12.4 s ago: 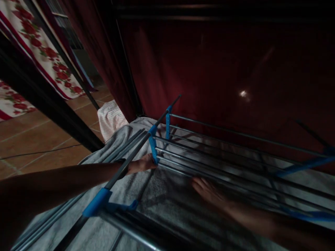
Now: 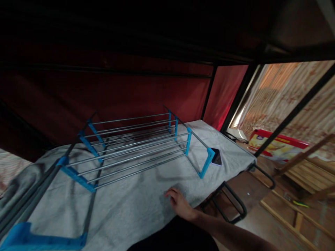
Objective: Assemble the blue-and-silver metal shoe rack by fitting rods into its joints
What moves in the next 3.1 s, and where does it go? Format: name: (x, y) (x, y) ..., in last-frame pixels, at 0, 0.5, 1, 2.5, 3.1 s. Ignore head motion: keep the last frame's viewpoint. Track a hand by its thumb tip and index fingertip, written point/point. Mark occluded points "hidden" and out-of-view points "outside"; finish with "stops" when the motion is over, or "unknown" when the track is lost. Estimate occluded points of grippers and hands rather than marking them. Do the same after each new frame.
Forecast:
silver metal rod: hidden (151, 234) (139, 235) (159, 200) (158, 187)
right hand: (172, 202)/(164, 199) (159, 221)/(159, 212) (188, 188)/(189, 190) (208, 178)/(208, 173) (207, 180)/(210, 179)

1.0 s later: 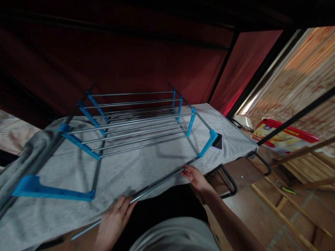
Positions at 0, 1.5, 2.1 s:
silver metal rod: (137, 198) (157, 173) (156, 162)
left hand: (132, 203)/(133, 202) (155, 179)/(157, 177) (151, 164)/(155, 163)
right hand: (184, 166)/(186, 167) (205, 159)/(206, 154) (203, 161)/(206, 160)

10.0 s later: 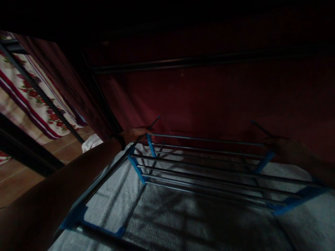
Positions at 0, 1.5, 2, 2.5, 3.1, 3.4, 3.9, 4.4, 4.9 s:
blue-and-silver metal shoe rack: (199, 199) (195, 197) (197, 204) (203, 223) stops

